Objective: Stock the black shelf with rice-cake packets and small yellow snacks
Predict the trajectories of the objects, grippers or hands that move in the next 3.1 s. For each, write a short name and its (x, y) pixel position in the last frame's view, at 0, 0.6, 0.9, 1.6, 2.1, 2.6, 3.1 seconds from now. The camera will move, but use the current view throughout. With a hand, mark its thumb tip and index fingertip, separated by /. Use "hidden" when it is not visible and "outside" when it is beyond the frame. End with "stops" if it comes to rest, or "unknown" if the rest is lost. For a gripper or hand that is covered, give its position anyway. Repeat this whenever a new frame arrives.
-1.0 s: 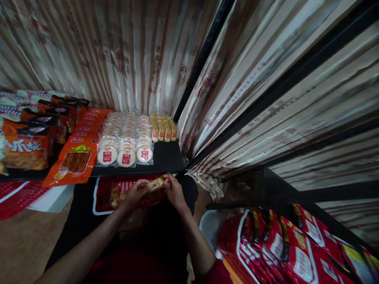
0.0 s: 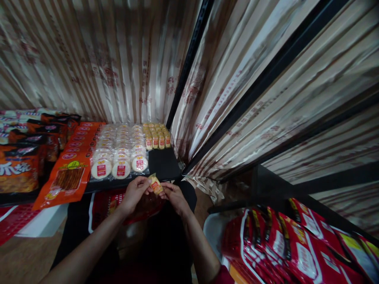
small yellow snack packet: (156, 185) (157, 187) (159, 187) (161, 176) (164, 168) (161, 161) (155, 151)
left hand: (153, 180)/(151, 183) (152, 185)/(149, 178) (155, 190)/(154, 184) (162, 181)/(160, 180) (165, 175)/(163, 171) (160, 173)/(160, 166) (158, 160)/(155, 156)
right hand: (159, 188)/(158, 186) (165, 183)/(164, 181) (165, 177)/(163, 173) (167, 170)/(166, 162) (165, 172)/(164, 168) (162, 164)/(162, 160) (157, 155)/(156, 151)

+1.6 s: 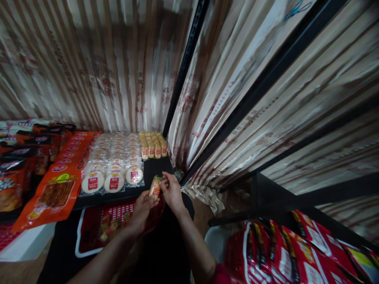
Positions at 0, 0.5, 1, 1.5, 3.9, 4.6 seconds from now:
small yellow snack packet: (155, 189) (159, 179) (156, 171) (151, 161) (145, 158) (145, 158)
left hand: (157, 194)/(155, 193) (160, 187)/(158, 183) (155, 185)/(155, 178) (153, 170)/(151, 166) (156, 181)/(159, 175) (146, 214)/(149, 210)
right hand: (162, 182)/(161, 173) (160, 184)/(159, 180) (158, 174)/(157, 171) (153, 165)/(152, 161) (153, 177)/(147, 172) (143, 206)/(138, 206)

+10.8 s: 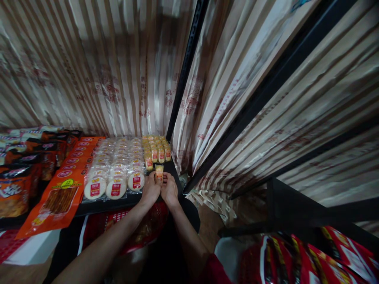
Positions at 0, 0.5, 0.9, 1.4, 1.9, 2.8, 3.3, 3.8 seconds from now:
small yellow snack packet: (159, 174) (160, 166) (161, 164) (158, 161) stops
left hand: (157, 178)/(156, 172) (158, 172)/(158, 169) (164, 172)/(167, 167) (162, 170)/(165, 163) (160, 170)/(159, 164) (160, 170)/(159, 163) unknown
right hand: (162, 182)/(162, 175) (162, 174)/(162, 167) (162, 172)/(163, 165) (159, 169)/(161, 160) (158, 168)/(160, 159) (158, 168)/(156, 164) (160, 169)/(157, 165) (161, 182)/(156, 177)

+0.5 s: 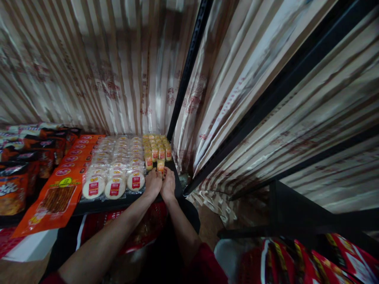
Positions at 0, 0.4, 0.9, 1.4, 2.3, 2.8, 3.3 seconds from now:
small yellow snack packet: (160, 166) (161, 164) (159, 161) (157, 160) stops
left hand: (158, 172)/(158, 169) (164, 173)/(167, 168) (162, 170)/(165, 163) (160, 170)/(160, 164) (160, 171)/(159, 163) unknown
right hand: (162, 175)/(162, 167) (162, 172)/(163, 165) (160, 169)/(161, 160) (158, 168)/(160, 159) (158, 168)/(157, 164) (160, 170)/(157, 165) (161, 183)/(156, 177)

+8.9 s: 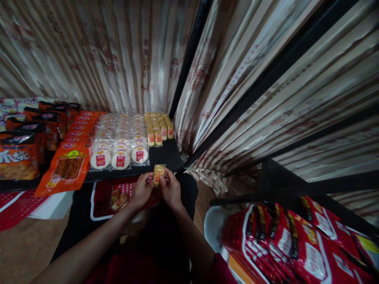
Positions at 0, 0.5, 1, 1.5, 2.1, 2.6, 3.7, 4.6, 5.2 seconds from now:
small yellow snack packet: (159, 174) (163, 160) (167, 153) (168, 151) (170, 142) (168, 138) stops
left hand: (152, 181)/(156, 175) (158, 168)/(161, 164) (163, 160)/(166, 158) (164, 156)/(167, 153) (168, 147)/(168, 145) (167, 144)/(163, 142) (165, 145)/(165, 142) (167, 145)/(166, 142) (168, 148)/(169, 143)
right hand: (162, 176)/(161, 170) (165, 164)/(165, 156) (167, 161)/(170, 151) (169, 157)/(171, 149) (171, 148)/(173, 141) (169, 143)/(173, 135) (167, 144)/(166, 139) stops

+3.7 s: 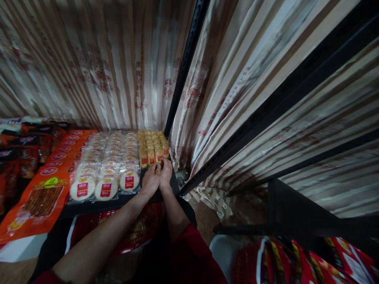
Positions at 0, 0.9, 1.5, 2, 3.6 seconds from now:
left hand: (158, 168)/(157, 164) (159, 168)/(159, 163) (161, 172)/(162, 164) (160, 190)/(164, 182) (103, 223)/(107, 221)
right hand: (160, 165)/(159, 160) (162, 166)/(160, 160) (163, 164)/(160, 160) (162, 183)/(158, 177) unknown

